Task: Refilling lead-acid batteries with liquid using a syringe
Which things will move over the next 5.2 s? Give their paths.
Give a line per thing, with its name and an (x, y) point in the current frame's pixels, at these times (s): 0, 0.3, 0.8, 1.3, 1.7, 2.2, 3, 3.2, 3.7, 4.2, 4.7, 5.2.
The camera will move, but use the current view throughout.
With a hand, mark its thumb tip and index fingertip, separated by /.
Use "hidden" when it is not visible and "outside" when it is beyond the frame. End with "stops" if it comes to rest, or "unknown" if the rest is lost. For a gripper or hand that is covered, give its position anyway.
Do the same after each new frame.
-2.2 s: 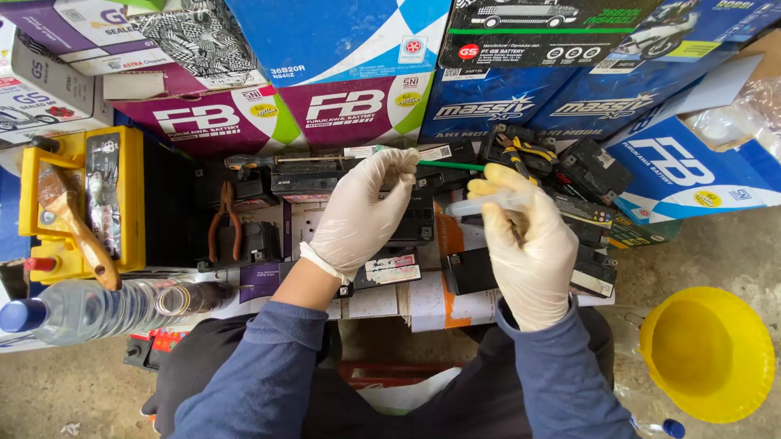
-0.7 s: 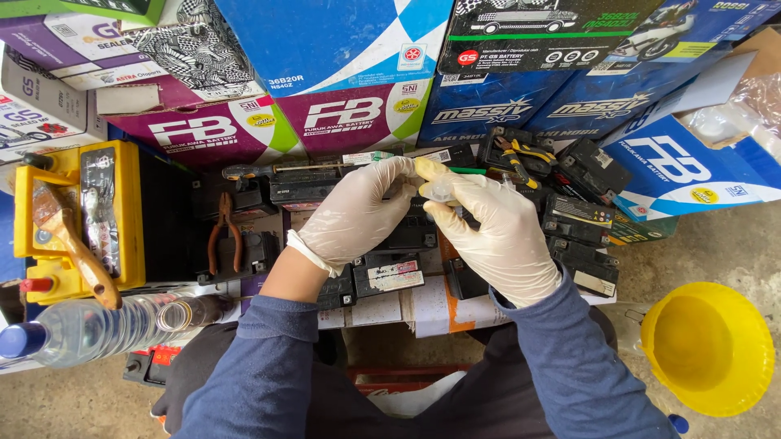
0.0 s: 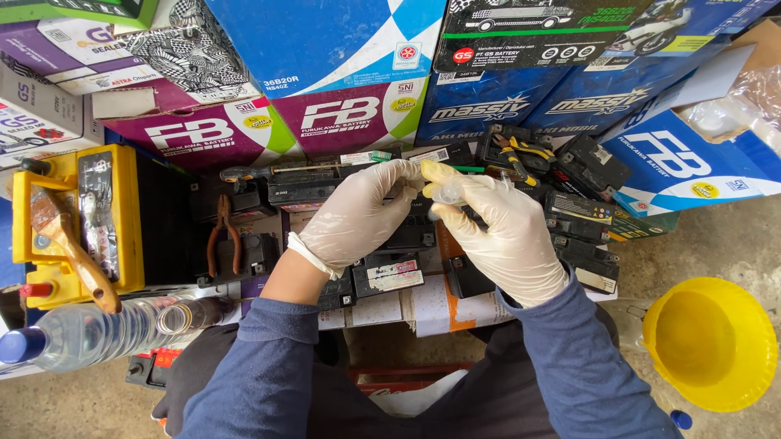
clear plastic syringe: (442, 194) (428, 193) (434, 195) (433, 186) (432, 183) (439, 181) (439, 189) (440, 187) (443, 186) (433, 176) (434, 185) (403, 337)
left hand: (415, 191)/(429, 181) (415, 193)/(426, 183) (446, 210)/(454, 200) (436, 204)/(448, 190) (436, 203)/(443, 192) (445, 201)/(452, 191) (433, 178)/(449, 191) (436, 165)/(455, 177) (434, 169)/(438, 192) (436, 171)/(454, 176) (433, 169)/(470, 151) (388, 302)/(384, 222)
right hand: (430, 200)/(432, 185) (425, 199)/(420, 183) (423, 202)/(421, 170) (424, 177)/(421, 163) (426, 168)/(425, 156) (429, 155)/(433, 147) (434, 157)/(433, 153) (439, 155)/(435, 143) (448, 160)/(428, 143) (433, 144)/(418, 130) (433, 162)/(421, 125) (397, 330)/(404, 314)

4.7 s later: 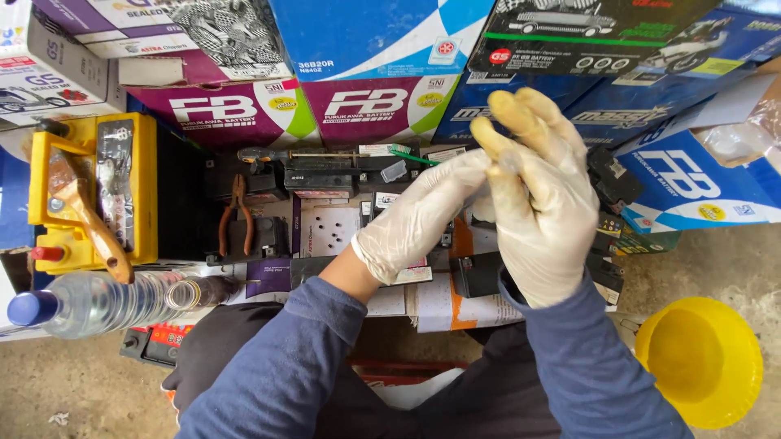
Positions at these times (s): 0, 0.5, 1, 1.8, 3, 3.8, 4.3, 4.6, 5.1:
clear plastic syringe: (486, 185) (439, 333) (294, 319) (200, 353) (224, 342) (496, 282) (549, 200) (522, 181) (514, 185)
left hand: (484, 168)/(520, 154) (435, 299)/(437, 217) (226, 373)/(253, 319) (182, 332)/(211, 322) (189, 318)/(223, 294) (363, 334)/(369, 305) (454, 245)/(453, 198) (440, 268)/(439, 194) (422, 263)/(426, 186)
right hand: (497, 162)/(483, 123) (428, 326)/(437, 311) (320, 349)/(332, 312) (214, 376)/(210, 351) (226, 379)/(223, 330) (530, 304)/(519, 273) (592, 169)/(542, 144) (551, 148)/(512, 131) (538, 155)/(502, 139)

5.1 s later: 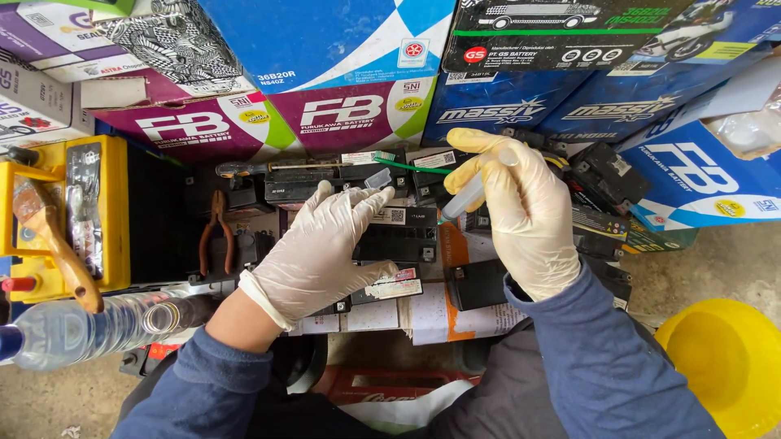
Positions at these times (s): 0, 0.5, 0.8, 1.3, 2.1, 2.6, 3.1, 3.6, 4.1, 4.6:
clear plastic syringe: (472, 191) (473, 193) (446, 199) (430, 192) (430, 185) (434, 184) (434, 182) (433, 182) (435, 191) (443, 187)
left hand: (393, 274)/(392, 193) (400, 271)/(396, 187) (418, 243)/(415, 187) (438, 218)/(457, 198) (444, 209)/(449, 199) (448, 206)/(437, 203) (451, 207)/(452, 199) (449, 203)/(454, 190) (429, 175)/(445, 189) (454, 171)/(465, 194)
right hand: (493, 159)/(460, 141) (494, 161)/(465, 140) (435, 197)/(436, 189) (438, 186)/(417, 156) (430, 184)/(408, 162) (439, 161)/(423, 151) (439, 152)/(428, 149) (425, 158)/(434, 147) (429, 155)/(430, 150) (446, 162)/(420, 129)

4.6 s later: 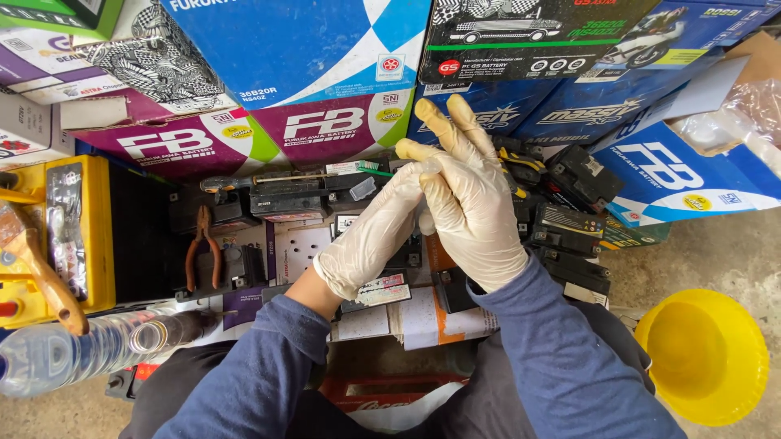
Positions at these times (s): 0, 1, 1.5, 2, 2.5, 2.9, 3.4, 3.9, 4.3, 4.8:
clear plastic syringe: (428, 198) (432, 187) (443, 189) (405, 187) (300, 400) outside outside (141, 426) (158, 420) (364, 286)
left hand: (438, 181)/(450, 203) (416, 193)/(451, 201) (427, 198)/(458, 205) (396, 196)/(422, 210) (294, 378)/(308, 365) outside/(206, 382) outside/(162, 392) (118, 421)/(158, 377) (122, 417)/(168, 365) (333, 330)/(377, 316)
right hand: (429, 174)/(403, 142) (440, 137)/(418, 129) (444, 171)/(424, 145) (501, 198)/(481, 132) outside/(273, 345) outside outside outside outside/(117, 425) (348, 289)/(356, 296)

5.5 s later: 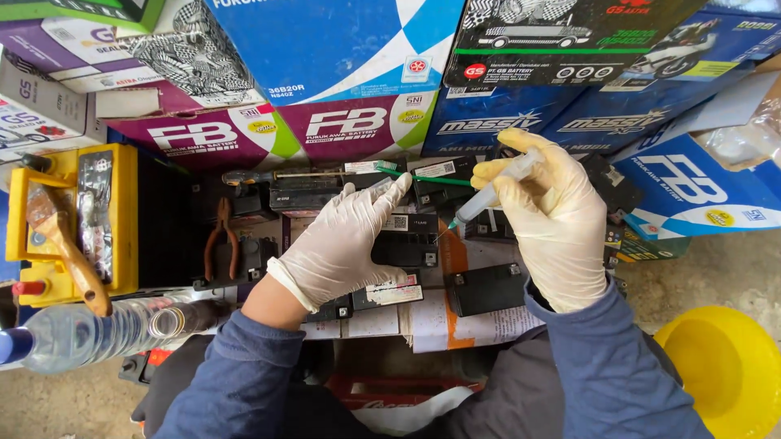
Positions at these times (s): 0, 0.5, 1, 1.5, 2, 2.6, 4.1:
clear plastic syringe: (494, 189) (475, 197) (464, 226) (469, 228) (466, 247) (454, 225) (434, 207)
left hand: (403, 282)/(407, 177) (399, 279)/(404, 186) (399, 278)/(404, 188) (396, 275)/(406, 186) (397, 275)/(405, 185) (399, 277)/(406, 186) (443, 229)/(441, 218)
right hand: (498, 179)/(507, 138) (473, 193)/(477, 154) (459, 226)/(463, 215) (465, 229)/(461, 211) (459, 249)/(445, 237) (460, 229)/(450, 179) (437, 207)/(418, 188)

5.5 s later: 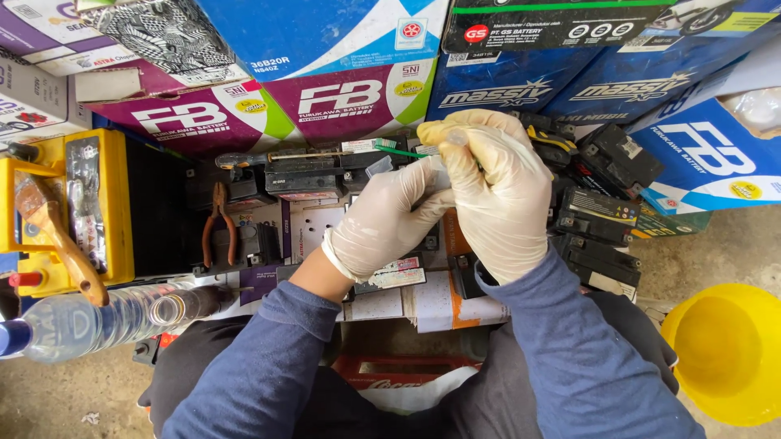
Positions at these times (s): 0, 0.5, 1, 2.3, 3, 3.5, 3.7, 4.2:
clear plastic syringe: (441, 168) (437, 179) (439, 177) (438, 179) (450, 182) (458, 179) (457, 178) (461, 170)
left hand: (454, 196)/(458, 186) (451, 207)/(448, 203) (450, 205)/(455, 182) (454, 202)/(450, 201) (427, 173)/(438, 201) (428, 180)/(441, 192) (432, 180)/(445, 186) (445, 182)/(458, 172)
right hand: (448, 136)/(433, 136) (436, 166)/(419, 161) (446, 147)/(431, 149) (438, 142)/(425, 146) (454, 157)/(436, 159) (465, 151)/(440, 156) (465, 149)/(442, 154) (478, 117)/(446, 132)

